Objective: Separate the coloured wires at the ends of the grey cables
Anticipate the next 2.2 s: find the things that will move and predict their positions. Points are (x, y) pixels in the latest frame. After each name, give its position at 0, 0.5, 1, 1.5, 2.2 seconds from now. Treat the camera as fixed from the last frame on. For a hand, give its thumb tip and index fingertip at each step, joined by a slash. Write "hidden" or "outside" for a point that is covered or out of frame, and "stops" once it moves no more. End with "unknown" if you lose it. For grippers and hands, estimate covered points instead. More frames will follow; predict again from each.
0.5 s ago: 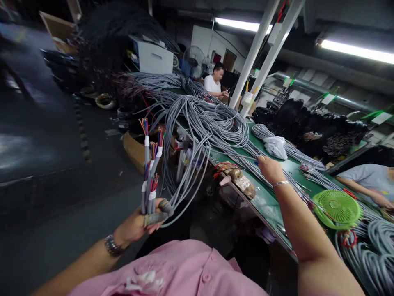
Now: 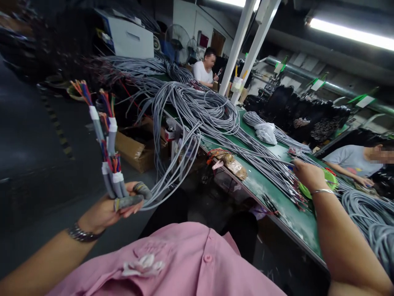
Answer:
bundle of grey cables with coloured wire ends: (114, 177) (130, 178) (174, 189) (168, 185) (183, 188)
left hand: (140, 198)/(147, 194) (151, 197)/(161, 197) (183, 202)/(185, 213) (178, 197)/(182, 206) (191, 203)/(192, 210)
right hand: (295, 168)/(296, 168) (242, 242)/(249, 248) (187, 209)/(192, 202) (196, 167)/(189, 162) (199, 173)/(197, 182)

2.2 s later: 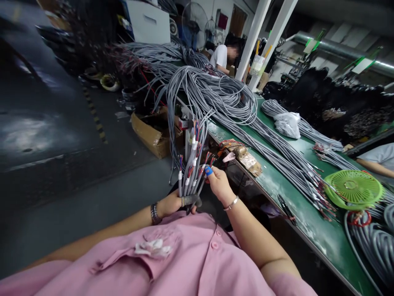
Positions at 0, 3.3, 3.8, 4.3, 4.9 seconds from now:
bundle of grey cables with coloured wire ends: (190, 181) (167, 189) (193, 183) (198, 171) (195, 175)
left hand: (197, 198)/(199, 205) (137, 182)/(144, 184) (100, 151)/(99, 162) (203, 172)/(209, 170) (205, 188)/(196, 194)
right hand: (207, 167)/(205, 176) (218, 160)/(209, 166) (256, 176)/(253, 187) (207, 159)/(203, 165) (197, 166)/(197, 170)

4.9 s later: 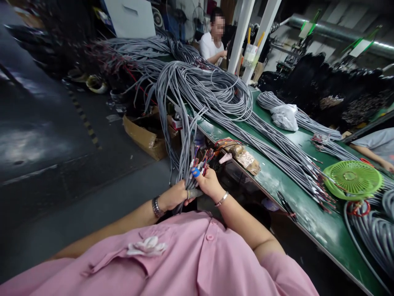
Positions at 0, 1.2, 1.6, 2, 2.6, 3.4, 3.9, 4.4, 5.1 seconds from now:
bundle of grey cables with coloured wire ends: (191, 179) (187, 173) (193, 176) (190, 175) (198, 172) (189, 169) (193, 172) (199, 174) (190, 167)
left hand: (203, 192)/(194, 199) (197, 178)/(196, 185) (204, 187)/(199, 194) (201, 179)/(200, 187) (208, 182)/(207, 185) (203, 174)/(202, 176) (206, 183)/(204, 182) (206, 186)/(204, 188) (203, 175)/(201, 177)
right hand: (192, 170)/(193, 174) (207, 174)/(203, 175) (199, 176)/(202, 178) (204, 177)/(205, 179) (209, 174)/(209, 176) (212, 176)/(213, 180) (205, 175)/(209, 178) (205, 176)/(206, 178) (220, 169)/(215, 174)

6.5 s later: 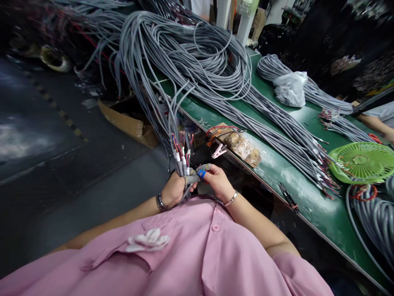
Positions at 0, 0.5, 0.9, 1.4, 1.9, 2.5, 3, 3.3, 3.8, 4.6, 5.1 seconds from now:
bundle of grey cables with coloured wire ends: (183, 169) (181, 169) (187, 172) (178, 167) (180, 168) (180, 161) (199, 155) (201, 155) (198, 157) (198, 157) (188, 159)
left hand: (198, 179)/(195, 183) (197, 177)/(195, 182) (201, 182)/(197, 186) (195, 174)/(192, 180) (196, 175)/(194, 181) (193, 171)/(191, 174) (205, 167)/(206, 168) (207, 166)/(207, 168) (206, 170)/(205, 169) (210, 166)/(208, 169) (205, 169)/(202, 173)
right hand: (198, 172)/(200, 172) (200, 173)/(202, 174) (200, 171)/(203, 173) (200, 173)/(204, 176) (201, 172)/(204, 174) (219, 163)/(211, 170) (228, 149)/(217, 153) (226, 146)/(219, 150) (231, 147)/(217, 153) (225, 146)/(218, 149) (224, 148)/(218, 150)

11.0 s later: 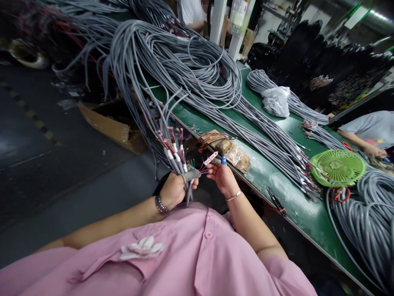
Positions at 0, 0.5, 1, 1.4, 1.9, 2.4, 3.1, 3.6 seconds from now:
bundle of grey cables with coloured wire ends: (180, 167) (182, 165) (183, 167) (184, 175) (181, 172) (179, 171) (179, 171) (175, 170)
left hand: (197, 172)/(196, 175) (198, 171)/(197, 173) (198, 173)/(196, 176) (199, 183)/(198, 187) (197, 178)/(196, 182) (195, 180)/(194, 184) (195, 178)/(193, 183) (192, 175)/(191, 178)
right hand: (223, 156)/(210, 162) (217, 152)/(210, 161) (221, 153)/(208, 162) (200, 176)/(203, 176) (203, 177)/(204, 175) (196, 174)/(199, 176) (196, 171)/(197, 174) (197, 174)/(200, 176)

